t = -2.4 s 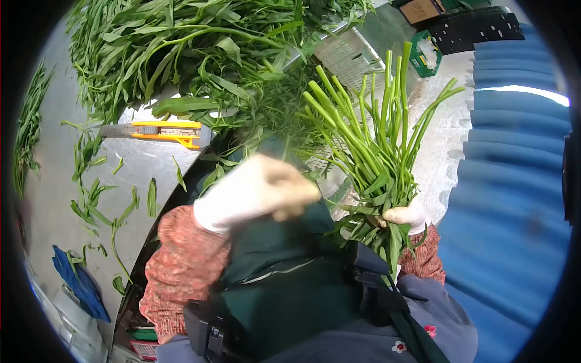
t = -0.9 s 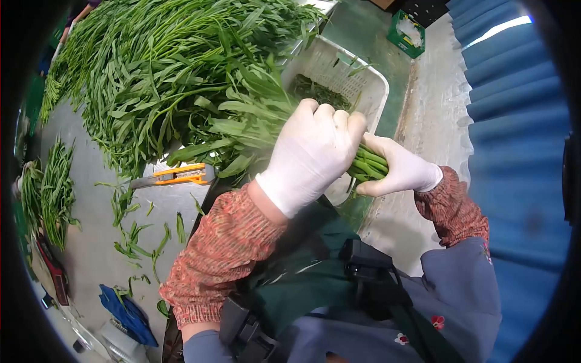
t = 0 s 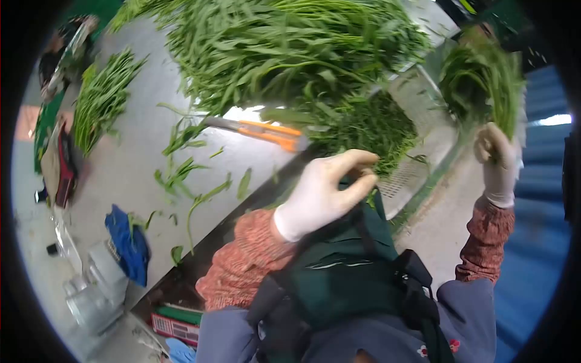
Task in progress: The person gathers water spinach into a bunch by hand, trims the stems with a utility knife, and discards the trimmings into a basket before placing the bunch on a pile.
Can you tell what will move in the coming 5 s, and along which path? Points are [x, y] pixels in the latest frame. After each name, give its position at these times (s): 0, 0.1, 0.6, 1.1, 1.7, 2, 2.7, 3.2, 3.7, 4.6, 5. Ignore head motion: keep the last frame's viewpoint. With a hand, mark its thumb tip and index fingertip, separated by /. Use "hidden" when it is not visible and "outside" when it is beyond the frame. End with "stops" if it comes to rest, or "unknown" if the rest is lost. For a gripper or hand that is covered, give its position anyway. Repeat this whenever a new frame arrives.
bunch of water spinach: [486, 86] [487, 52] [209, 156] [211, 165] [206, 166] [164, 140] [200, 157] [206, 161] [206, 160] [161, 189] [204, 157]
left hand: [371, 180]/[374, 155] [364, 184]/[364, 147] [240, 203]/[251, 194] [241, 206]/[250, 206] [218, 214]/[226, 209] [124, 230]/[129, 234] [222, 194]/[233, 185] [228, 200]/[232, 190] [231, 204]/[240, 196] [206, 201]/[214, 190] [236, 194]/[232, 193]
right hand: [491, 126]/[482, 136] [478, 109]/[466, 106] [250, 208]/[245, 192] [244, 202]/[239, 192] [242, 200]/[238, 196] [286, 92]/[306, 119] [221, 171]/[213, 175] [238, 181]/[237, 184] [252, 166]/[245, 162] [241, 135]/[240, 138] [224, 196]/[227, 180]

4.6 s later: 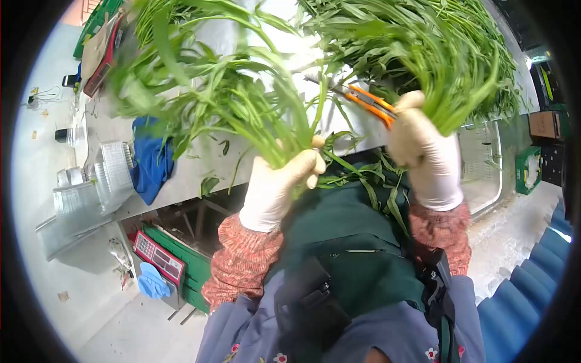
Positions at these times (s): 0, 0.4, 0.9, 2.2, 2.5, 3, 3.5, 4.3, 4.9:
bunch of water spinach: [259, 109] [323, 100] [310, 104] [333, 90] [296, 104] [315, 95] [305, 106] [341, 89] [295, 90]
left hand: [313, 150]/[315, 140] [343, 158]/[334, 153] [334, 165]/[331, 150] [341, 160]/[341, 163] [330, 158]/[338, 151] [343, 170]/[344, 166] [338, 163]/[348, 153] [353, 173]/[351, 175] [328, 171]/[334, 176]
right hand: [405, 105]/[396, 107] [328, 153]/[336, 137] [348, 139]/[351, 124] [339, 135]/[336, 135] [516, 106]/[499, 92] [322, 157]/[324, 146] [512, 116]/[512, 118] [378, 116]/[379, 101] [447, 112]/[438, 106]

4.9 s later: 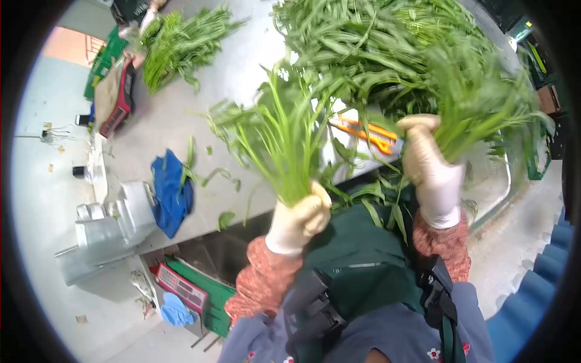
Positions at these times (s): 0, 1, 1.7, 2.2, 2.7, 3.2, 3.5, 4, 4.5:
bunch of water spinach: [281, 136] [240, 155] [231, 139] [246, 148] [287, 149] [289, 149] [295, 146] [201, 157] [288, 158]
left hand: [317, 198]/[325, 201] [321, 185]/[319, 167] [248, 178]/[262, 165] [291, 182]/[290, 164] [333, 180]/[320, 158] [319, 179]/[319, 163] [329, 181]/[332, 163] [259, 178]/[256, 155] [343, 186]/[344, 179]
right hand: [414, 129]/[405, 125] [362, 135]/[341, 119] [439, 102]/[419, 105] [354, 139]/[328, 120] [325, 175]/[314, 140] [355, 160]/[344, 160] [343, 174]/[339, 169] [411, 157]/[412, 139] [363, 168]/[348, 171]

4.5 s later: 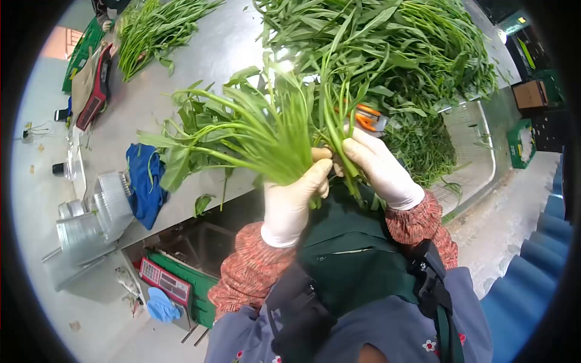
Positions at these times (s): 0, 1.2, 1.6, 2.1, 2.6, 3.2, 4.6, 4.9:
bunch of water spinach: [263, 132] [278, 129] [271, 121] [252, 120] [274, 126] [147, 72] [222, 122] [250, 116]
left hand: [324, 161]/[325, 154] [325, 171]/[320, 153] [311, 168]/[310, 157] [289, 163]/[288, 141] [333, 173]/[326, 152] [198, 183]/[216, 132] [210, 211]/[221, 181] [263, 244]/[273, 218]
right hand: [345, 141]/[329, 145] [346, 151]/[342, 134] [456, 115]/[451, 107] [490, 154]/[482, 147] [336, 153]/[328, 135] [381, 106]/[341, 98] [361, 172]/[352, 164] [315, 179]/[282, 185]

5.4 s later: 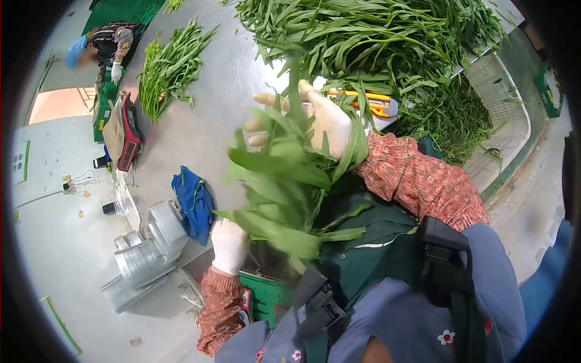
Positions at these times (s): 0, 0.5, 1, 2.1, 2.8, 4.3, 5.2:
bunch of water spinach: [281, 181] [286, 178] [261, 206] [218, 190] [207, 198] outside [154, 84]
left hand: [245, 229]/[244, 226] [235, 225]/[238, 215] [235, 227]/[230, 218] [253, 250]/[255, 236] [180, 230]/[208, 213] [208, 113]/[221, 104] [211, 104]/[219, 93]
right hand: [303, 82]/[258, 102] [300, 75]/[255, 96] [327, 33]/[297, 33] [250, 252]/[223, 255] [188, 186]/[174, 181] outside [152, 101]/[143, 92]

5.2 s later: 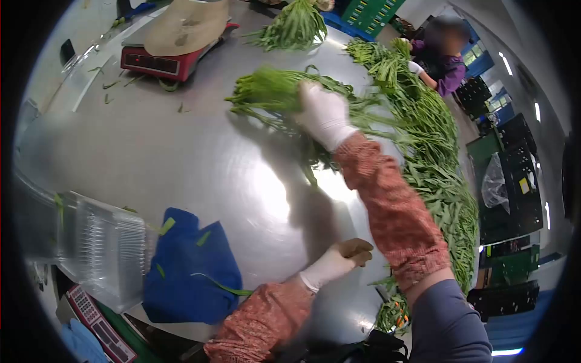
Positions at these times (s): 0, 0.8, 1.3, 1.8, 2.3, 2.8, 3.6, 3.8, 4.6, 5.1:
bunch of water spinach: [304, 98] [295, 74] [312, 95] stops
orange utility knife: [395, 310] [395, 310] [395, 310] [401, 307] [444, 338] [426, 327] [443, 330] stops
bunch of water spinach: hidden hidden hidden hidden hidden [451, 304] [442, 314] [448, 312] [434, 318] [441, 325]
left hand: [368, 257]/[372, 249] [359, 244]/[361, 237] [358, 240]/[358, 239] [367, 275]/[364, 265] outside/[408, 357] [413, 318]/[407, 315] [431, 314]/[430, 312] [438, 304]/[439, 303] [424, 307]/[426, 303] [435, 318]/[434, 309]
right hand: [294, 114]/[307, 94] [279, 80]/[283, 56] [430, 204]/[433, 185] [399, 319]/[405, 311] [433, 347]/[441, 342] [436, 326]/[450, 315] [425, 327]/[436, 317] [447, 327]/[457, 317] [426, 347]/[424, 343] [436, 343]/[437, 330]

